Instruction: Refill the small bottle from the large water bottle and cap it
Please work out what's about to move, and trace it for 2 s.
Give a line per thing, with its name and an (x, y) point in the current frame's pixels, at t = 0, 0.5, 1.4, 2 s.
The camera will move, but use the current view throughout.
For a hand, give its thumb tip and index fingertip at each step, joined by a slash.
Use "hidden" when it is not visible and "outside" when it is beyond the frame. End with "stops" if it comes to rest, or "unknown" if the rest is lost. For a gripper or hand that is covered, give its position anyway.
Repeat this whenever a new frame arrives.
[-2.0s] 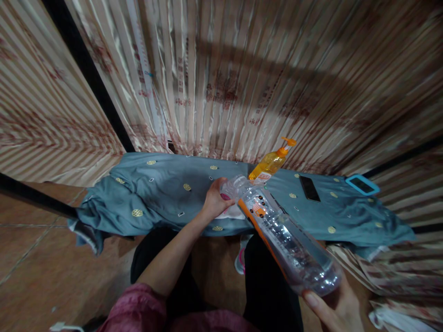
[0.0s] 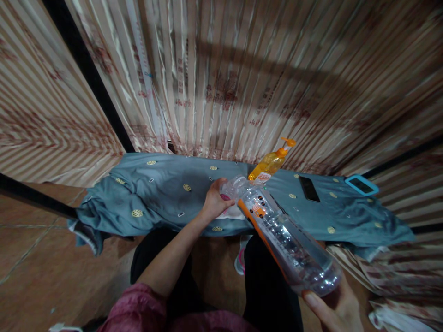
right hand: (304, 274)/(309, 251) (303, 273)/(308, 251) (303, 273)/(307, 250) (292, 282)/(304, 245)

